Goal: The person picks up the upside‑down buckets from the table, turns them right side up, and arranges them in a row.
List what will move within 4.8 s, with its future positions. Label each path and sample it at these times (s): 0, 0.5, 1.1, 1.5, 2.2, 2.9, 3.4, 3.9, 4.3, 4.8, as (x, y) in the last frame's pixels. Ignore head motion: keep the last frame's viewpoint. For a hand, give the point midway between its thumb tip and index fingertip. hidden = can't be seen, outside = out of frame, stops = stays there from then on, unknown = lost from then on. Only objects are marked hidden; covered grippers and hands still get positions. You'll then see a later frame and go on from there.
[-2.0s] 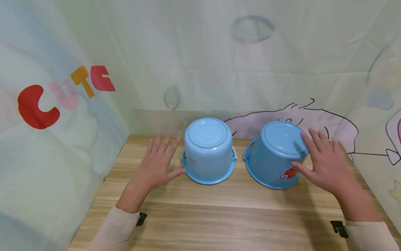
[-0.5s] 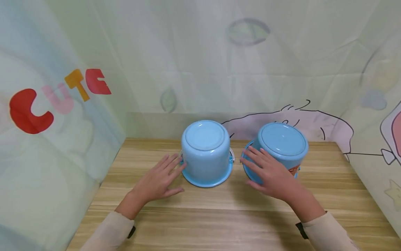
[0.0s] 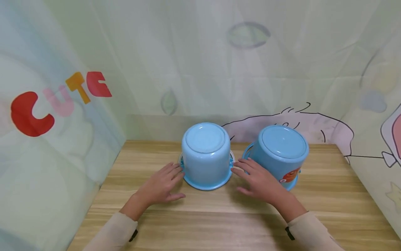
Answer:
left hand: (178, 184) (178, 183) (178, 183) (179, 182) (179, 182) (180, 182) (180, 182) (179, 180) (178, 177) (178, 176)

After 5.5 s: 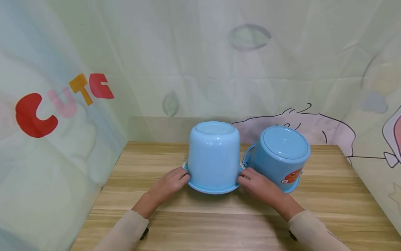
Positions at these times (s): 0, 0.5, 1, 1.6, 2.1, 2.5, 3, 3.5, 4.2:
light blue bucket with white handle: (214, 158) (214, 156) (215, 152) (217, 145) (218, 136) (221, 130) (221, 128) (220, 131) (221, 142)
left hand: (180, 177) (179, 175) (178, 174) (179, 168) (180, 162) (182, 155) (181, 146) (181, 139) (184, 134)
right hand: (231, 182) (232, 181) (235, 179) (237, 174) (242, 165) (247, 158) (248, 150) (247, 142) (244, 134)

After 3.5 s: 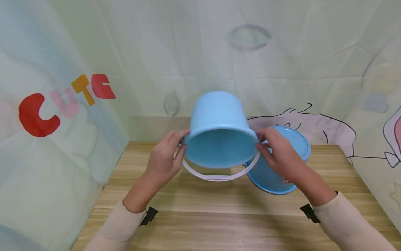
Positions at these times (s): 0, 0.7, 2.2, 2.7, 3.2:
light blue bucket with white handle: (220, 131) (221, 142) (221, 153) (220, 157) (218, 160)
left hand: (182, 139) (185, 134) (186, 130) (186, 133) (186, 136)
right hand: (247, 142) (245, 134) (238, 130) (236, 133) (233, 136)

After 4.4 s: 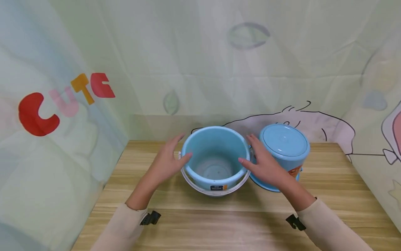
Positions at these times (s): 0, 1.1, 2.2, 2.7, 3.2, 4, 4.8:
light blue bucket with white handle: (216, 160) (214, 155) (212, 146) stops
left hand: (181, 144) (182, 148) (180, 138) (179, 137) (179, 135) (200, 144) (232, 169)
right hand: (235, 146) (233, 149) (228, 138) (227, 137) (230, 137) (268, 147) (297, 170)

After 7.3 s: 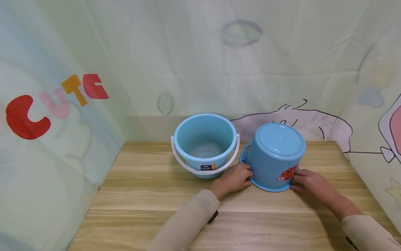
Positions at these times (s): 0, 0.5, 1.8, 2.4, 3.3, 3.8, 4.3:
blue bucket with red sticker: (275, 157) (275, 157) (277, 157) (277, 158) (277, 157) (279, 153) (281, 143)
left hand: (242, 182) (242, 182) (242, 181) (243, 180) (243, 180) (244, 175) (243, 167)
right hand: (281, 183) (280, 183) (283, 187) (288, 187) (295, 185) (297, 178) (306, 172)

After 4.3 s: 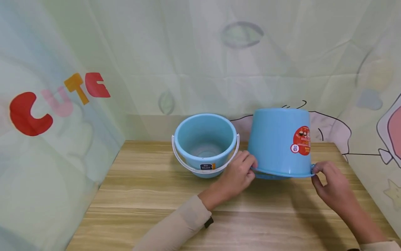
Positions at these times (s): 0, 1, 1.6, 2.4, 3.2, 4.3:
blue bucket with red sticker: (281, 143) (283, 133) (282, 140) (283, 155) (284, 162) (287, 168)
left hand: (243, 167) (245, 153) (246, 149) (247, 144) stops
right hand: (305, 172) (315, 159) (311, 151) (311, 146) (304, 139) (299, 143)

